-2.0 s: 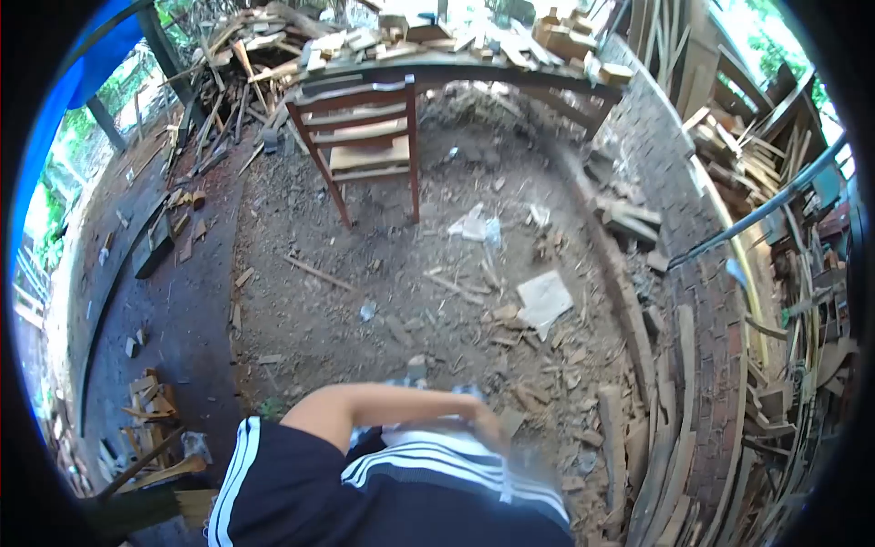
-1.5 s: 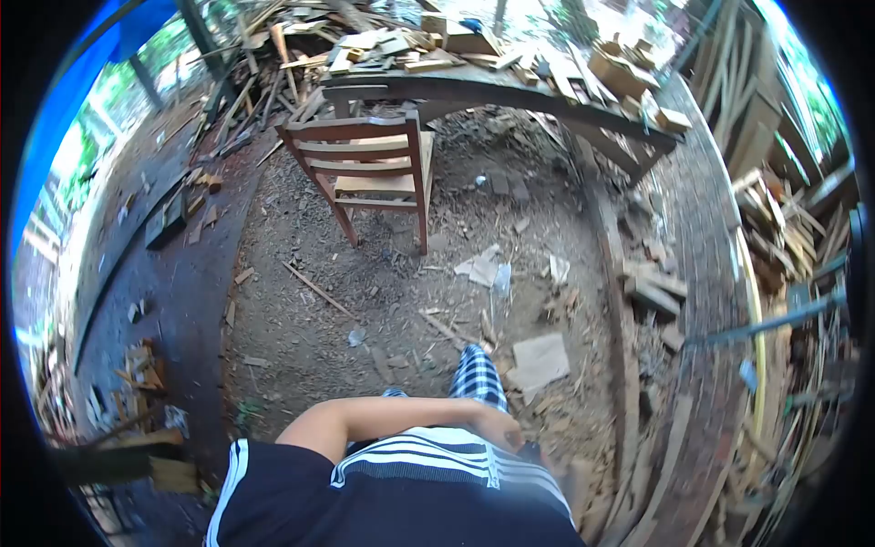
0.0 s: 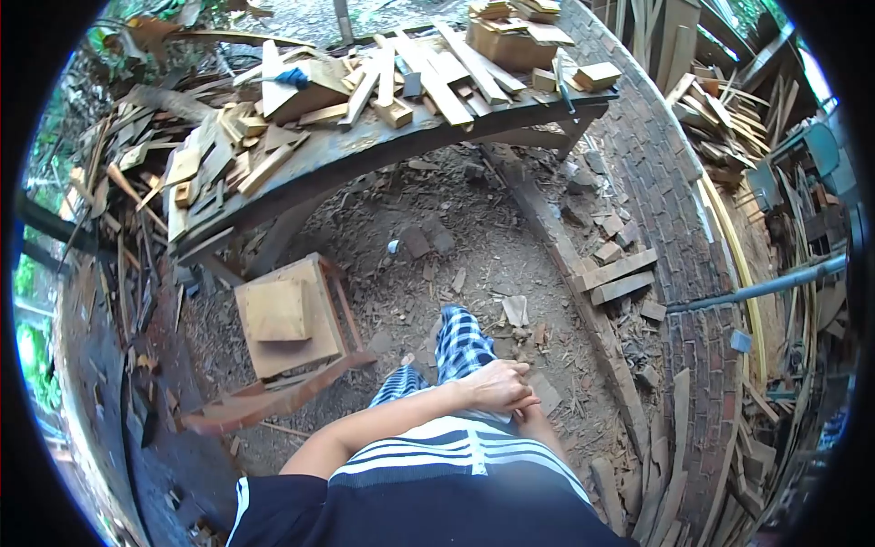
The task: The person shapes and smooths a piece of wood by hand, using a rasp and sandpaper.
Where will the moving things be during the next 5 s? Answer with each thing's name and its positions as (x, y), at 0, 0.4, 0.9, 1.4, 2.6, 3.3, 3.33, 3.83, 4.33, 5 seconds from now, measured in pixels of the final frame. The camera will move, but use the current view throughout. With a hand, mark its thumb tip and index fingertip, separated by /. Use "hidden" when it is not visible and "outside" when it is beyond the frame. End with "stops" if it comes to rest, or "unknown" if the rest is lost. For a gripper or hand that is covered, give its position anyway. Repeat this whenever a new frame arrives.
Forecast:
left hand: (534, 403)/(514, 396) (519, 276)/(514, 276) (475, 187)/(471, 204) (422, 133)/(421, 137) (532, 148)/(533, 151) outside outside outside outside outside
right hand: (509, 408)/(509, 387) (514, 309)/(513, 303) (503, 129)/(508, 133) (416, 115)/(417, 118) (559, 223)/(556, 226) (563, 253)/(558, 256) (564, 250)/(561, 253) (604, 201)/(600, 204) (599, 219)/(595, 223) (614, 166)/(611, 169)

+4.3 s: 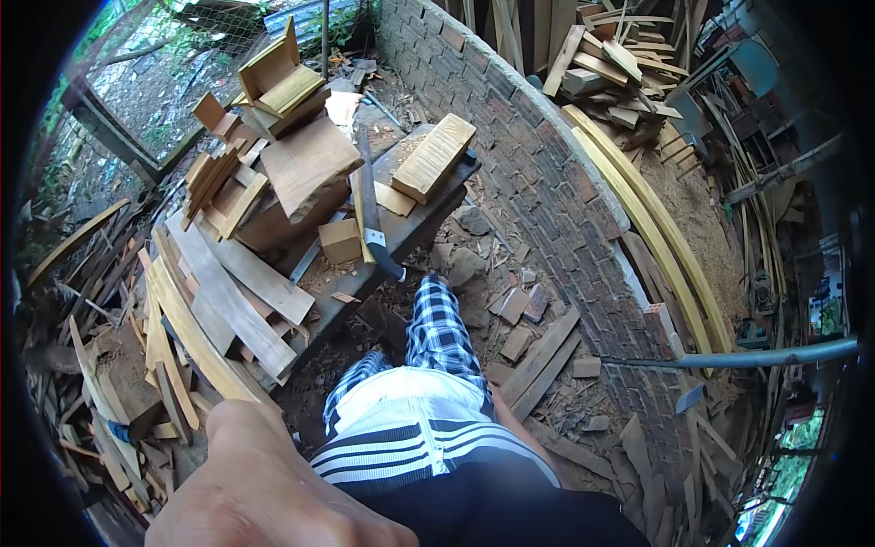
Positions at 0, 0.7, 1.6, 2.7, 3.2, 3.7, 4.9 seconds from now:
right hand: (483, 385)/(480, 385) (490, 307)/(487, 308) (444, 277)/(443, 278) (355, 230)/(324, 229) (383, 221)/(360, 233) (379, 219)/(364, 234) (379, 240)/(379, 251)

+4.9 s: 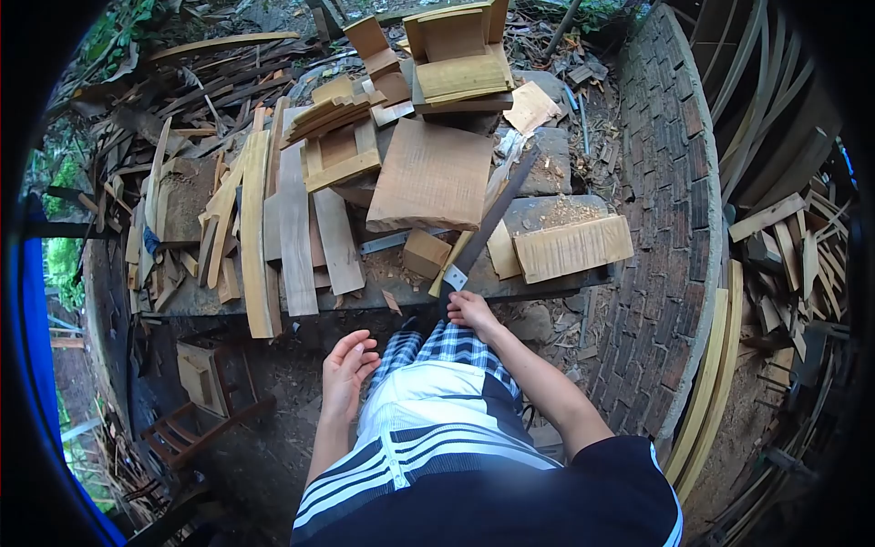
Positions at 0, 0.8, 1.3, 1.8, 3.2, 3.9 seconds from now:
handsaw with black handle: (483, 232) (501, 231) (501, 256) stops
left hand: (359, 345)/(365, 333) (336, 350)/(340, 337) (341, 341)/(345, 328) (370, 350)/(372, 337) (243, 387)/(248, 379) (243, 405)/(246, 398)
right hand: (454, 288)/(449, 291) (466, 307)/(490, 295) (439, 294)/(459, 280) (452, 286)/(458, 275) (339, 328)/(340, 321) (246, 324)/(245, 322)

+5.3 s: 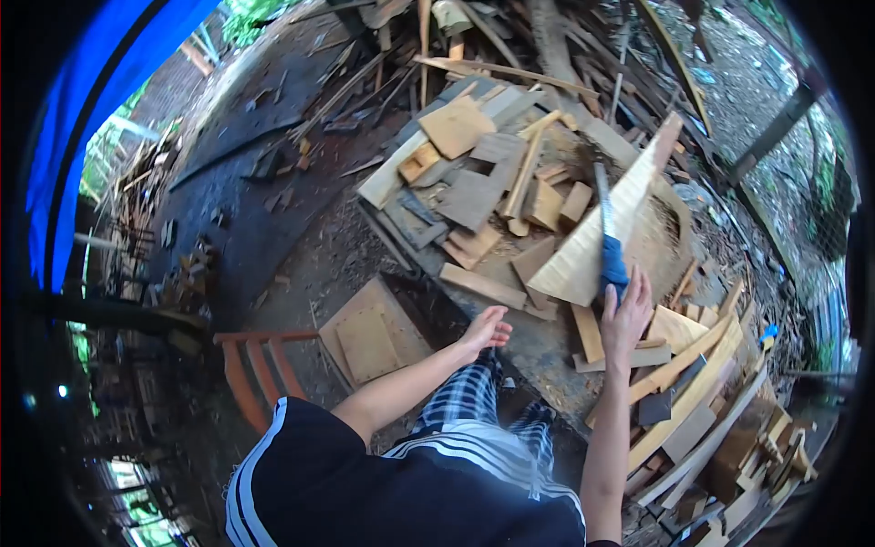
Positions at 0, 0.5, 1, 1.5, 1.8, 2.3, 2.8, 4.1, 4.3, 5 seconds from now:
tapered pale wooden board: (608, 226) (608, 226) (618, 246) (635, 248) (636, 244) (631, 244) (633, 241) (640, 236) stops
metal rasp with blue handle: (607, 230) (616, 231) (658, 312) (607, 285) (606, 291) (597, 295) (589, 309) (609, 283) (604, 293) (621, 268)
blue cloth rag: (612, 268) (602, 301) (621, 368) hidden hidden hidden hidden hidden hidden hidden
left hand: (498, 311)/(503, 311) (514, 274)/(518, 268) (579, 290)/(572, 276) (574, 288)/(574, 251) (584, 302)/(592, 261) (579, 307)/(593, 266) (570, 322)/(586, 281) (601, 290)/(606, 254) (595, 305)/(603, 268) (610, 282)/(616, 242)
right hand: (614, 289)/(637, 270) (615, 257)/(625, 251) (649, 343)/(654, 328) (603, 336)/(612, 311) (601, 344)/(608, 319) (588, 353)/(598, 325) (582, 367)/(592, 338) (599, 335)/(613, 307) (594, 350)/(608, 320) (607, 324)/(622, 295)

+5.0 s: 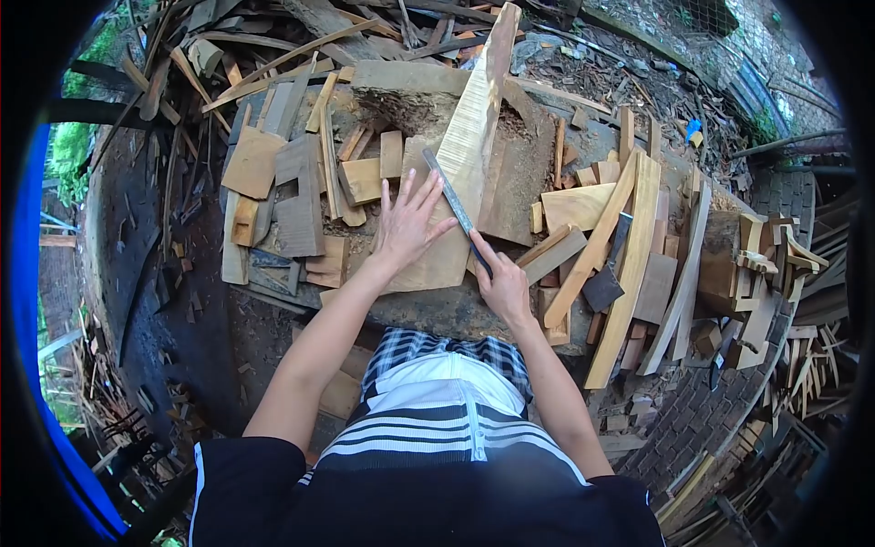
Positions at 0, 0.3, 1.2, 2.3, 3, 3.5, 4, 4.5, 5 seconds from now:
tapered pale wooden board: (462, 157) (464, 155) (466, 155) hidden (451, 179) (455, 159) (451, 187) stops
metal rasp with blue handle: (457, 208) (464, 224) (465, 220) (464, 206) (460, 207) (452, 228) (428, 284) (409, 286) (409, 297)
right hand: (479, 270)/(475, 234) (487, 278)/(482, 244) (487, 270)/(483, 237) (488, 256)/(480, 224) (487, 257)/(480, 226) (477, 272)/(470, 242) (448, 321)/(442, 290) (439, 334)/(429, 309) (433, 341)/(425, 316)

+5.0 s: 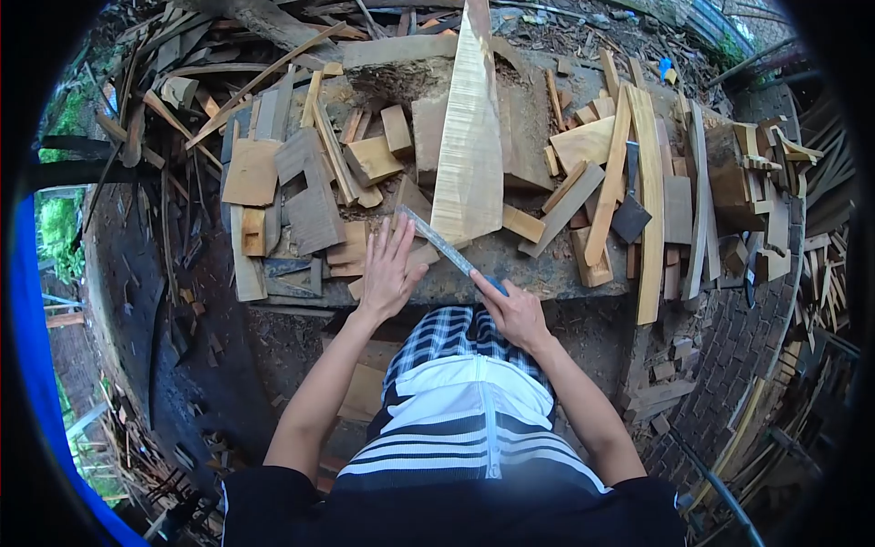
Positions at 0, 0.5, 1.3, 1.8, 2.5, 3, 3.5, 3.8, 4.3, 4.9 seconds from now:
tapered pale wooden board: (469, 137) (469, 137) (473, 143) (473, 135) (476, 120) (476, 110) (473, 113) (476, 106) (473, 112) hidden
metal rasp with blue handle: (450, 253) (442, 243) (477, 219) (478, 195) (491, 215) (492, 191) (489, 166) (493, 187) (490, 170) (485, 141)
left hand: (429, 263)/(409, 216) (425, 252)/(407, 205) (459, 229)/(441, 179) (460, 218)/(439, 169) (477, 233)/(453, 183) (472, 205)/(447, 157) (473, 179)/(443, 135) (480, 198)/(452, 153) (477, 181)/(448, 135) unknown
right hand: (485, 295)/(472, 268) (477, 289)/(467, 258) (511, 269)/(501, 239) (517, 249)/(506, 220) (531, 259)/(519, 231) (526, 233)/(515, 206) (521, 211)/(510, 182) (526, 233)/(517, 204) (523, 216)/(513, 185) (515, 195)/(507, 165)

